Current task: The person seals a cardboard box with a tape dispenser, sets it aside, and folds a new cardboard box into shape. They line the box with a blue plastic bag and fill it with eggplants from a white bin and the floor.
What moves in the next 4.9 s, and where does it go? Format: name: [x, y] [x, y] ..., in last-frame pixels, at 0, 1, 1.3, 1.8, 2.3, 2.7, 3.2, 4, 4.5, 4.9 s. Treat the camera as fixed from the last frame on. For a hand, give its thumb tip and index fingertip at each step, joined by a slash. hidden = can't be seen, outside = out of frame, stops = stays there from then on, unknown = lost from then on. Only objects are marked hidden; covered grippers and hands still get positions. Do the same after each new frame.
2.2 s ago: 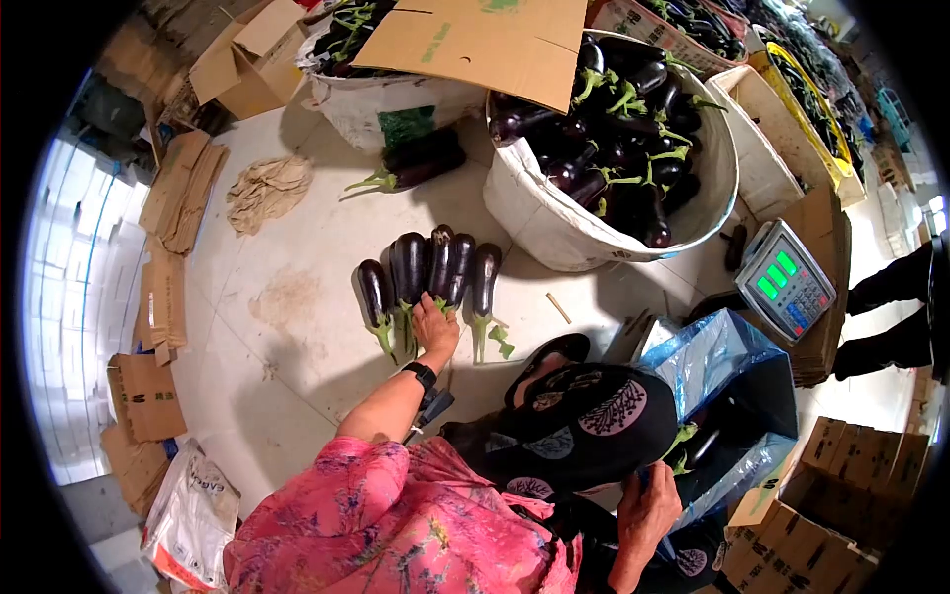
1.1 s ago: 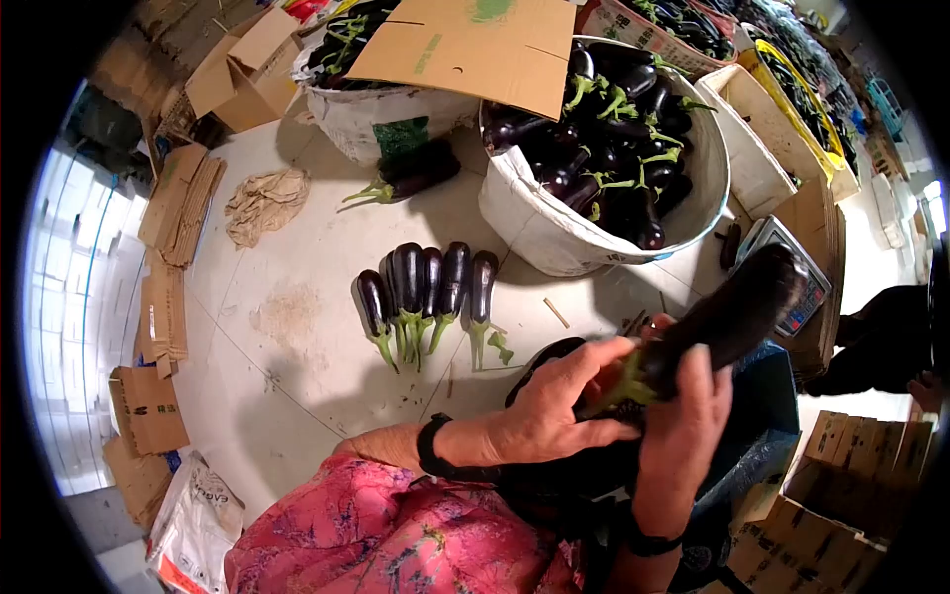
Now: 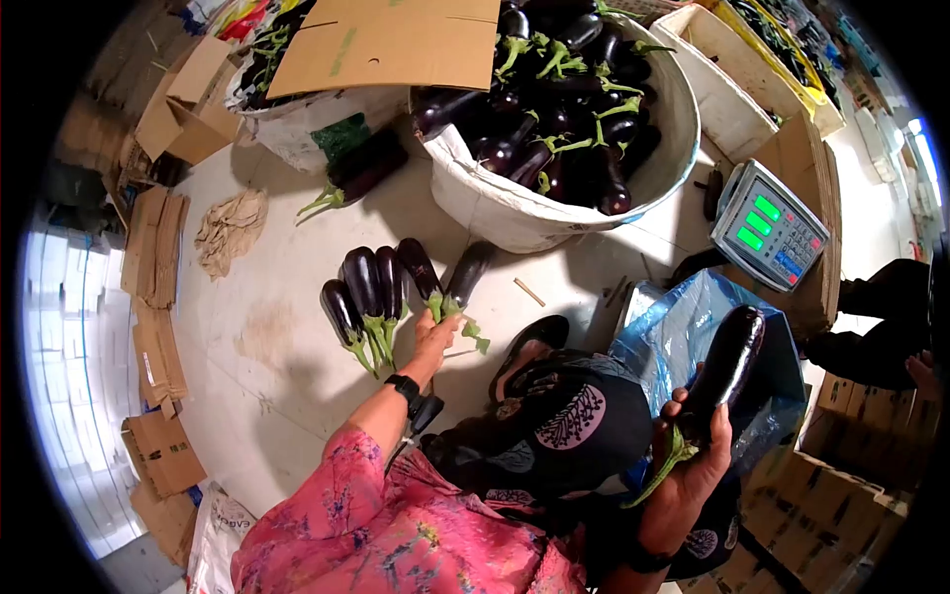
dark purple eggplant: [720, 379] [813, 393] [826, 410] [833, 404] [828, 376] [809, 383] [814, 396] [823, 393] [830, 429] [836, 449]
pair of purple eggplants: [445, 276] [814, 341] [827, 360] [836, 336] [834, 319] [818, 335] [821, 355] [833, 352] [840, 393] [838, 411]
left hand: [458, 317]/[450, 314] [766, 407]/[757, 428] [784, 431]/[769, 432] [787, 386]/[791, 358] [777, 341]/[783, 321] [776, 362]/[773, 341] [777, 375]/[772, 358] [786, 385]/[788, 367] [783, 422]/[785, 404] [787, 447]/[785, 427]
right hand: [725, 410]/[705, 381] [802, 421]/[794, 363] [815, 422]/[813, 381] [827, 400]/[825, 371] [819, 371]/[820, 353] [802, 376]/[800, 356] [807, 397]/[806, 374] [809, 396]/[809, 373] [811, 432]/[819, 405] [815, 449]/[828, 424]

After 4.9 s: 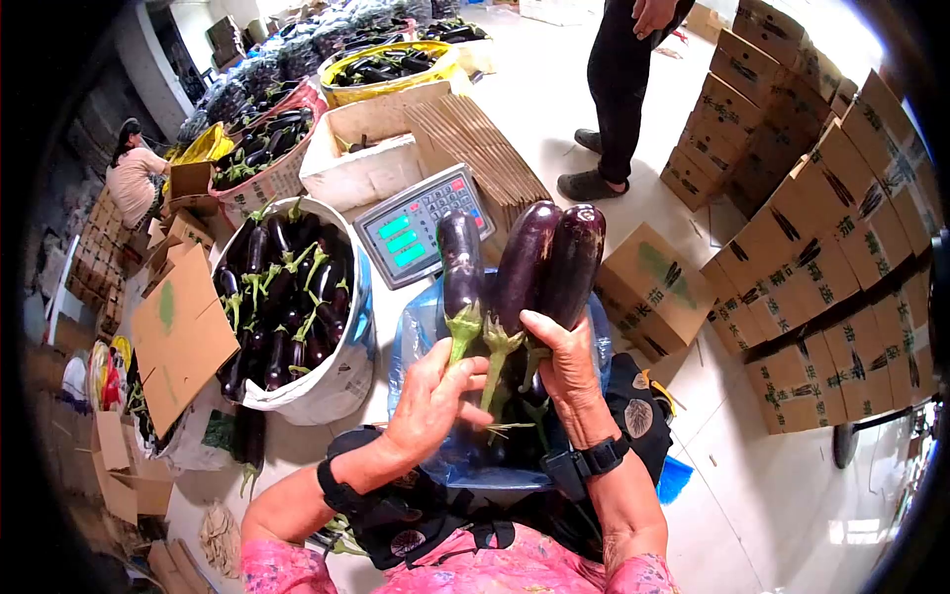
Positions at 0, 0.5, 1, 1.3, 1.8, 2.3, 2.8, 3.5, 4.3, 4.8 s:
dark purple eggplant: [572, 275] [566, 270] [517, 302] [522, 298] [550, 294] [558, 294] [563, 269] [567, 263] [566, 257] [560, 272]
pair of purple eggplants: [493, 275] [491, 270] [315, 285] [386, 260] [473, 279] [495, 274] [498, 261] stops
left hand: [470, 358]/[481, 340] [490, 365]/[482, 344] [331, 320]/[328, 310] [384, 338]/[386, 312] [489, 366]/[487, 345] [447, 351]/[455, 316] [444, 341]/[458, 313] [455, 351]/[457, 323] [473, 370]/[466, 345] [463, 359]/[451, 335]
right hand: [526, 314]/[534, 278] [528, 317]/[528, 289] [513, 329]/[506, 319] [516, 314]/[503, 307] [530, 313]/[518, 294] [528, 315]/[525, 294] [529, 311]/[530, 285] [525, 303]/[521, 281] [519, 301]/[518, 266] [524, 301]/[510, 276]

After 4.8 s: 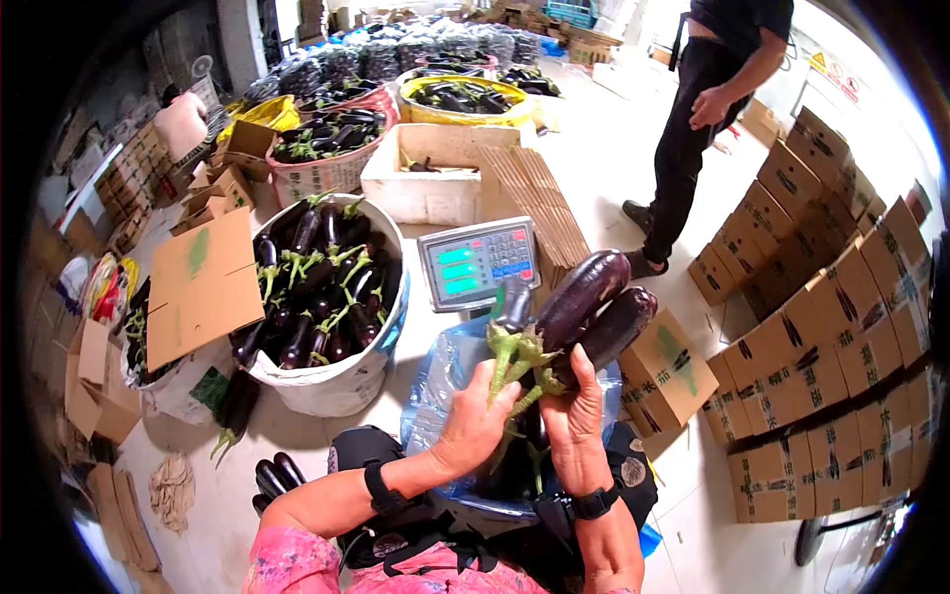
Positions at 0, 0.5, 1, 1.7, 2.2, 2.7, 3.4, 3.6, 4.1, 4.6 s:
dark purple eggplant: [609, 334] [551, 319] [456, 328] hidden hidden hidden hidden hidden hidden hidden
pair of purple eggplants: [549, 307] [492, 287] [403, 300] [362, 198] [403, 183] [417, 137] [423, 163] stops
slender dark eggplant: hidden hidden hidden hidden [463, 243] [463, 243] [463, 243] [463, 243] [459, 235] [414, 134]
left hand: [513, 387]/[505, 364] [465, 376]/[460, 355] [376, 378]/[389, 365] [326, 207]/[333, 210] [379, 181]/[385, 183] [412, 155]/[413, 154] [467, 256]/[473, 257] [465, 276]/[481, 267] [475, 261]/[472, 256] [413, 150]/[406, 151]
right hand: [576, 350]/[566, 328] [539, 332]/[518, 314] [452, 342]/[427, 333] [451, 401]/[452, 406] [415, 377]/[416, 368] [443, 374]/[434, 364] [440, 364]/[436, 355] stops

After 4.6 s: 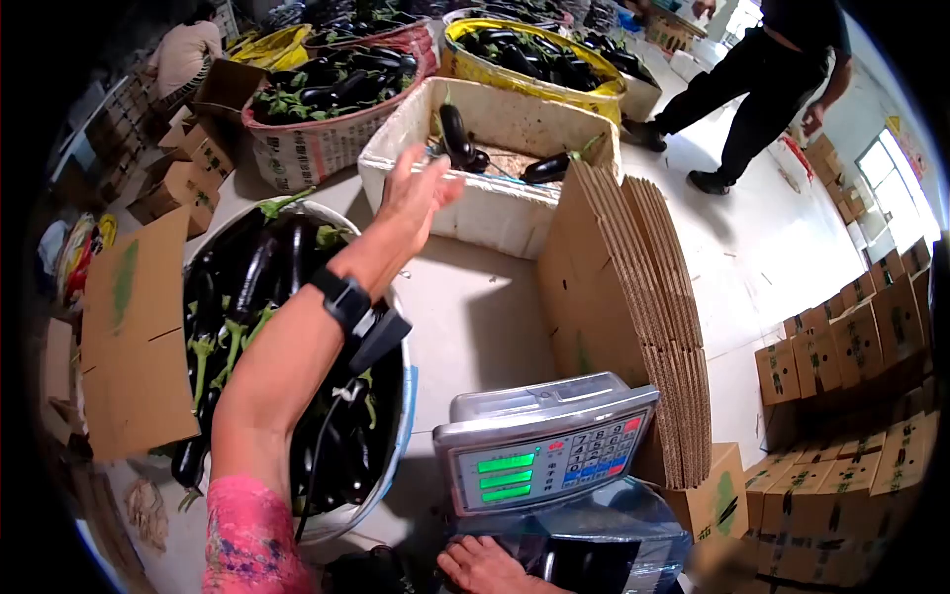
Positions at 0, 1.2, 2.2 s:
large scarred purple eggplant: hidden [263, 548] outside
left hand: [447, 159]/[433, 149] [279, 575]/[261, 576] outside
right hand: [454, 576]/[450, 563] outside outside

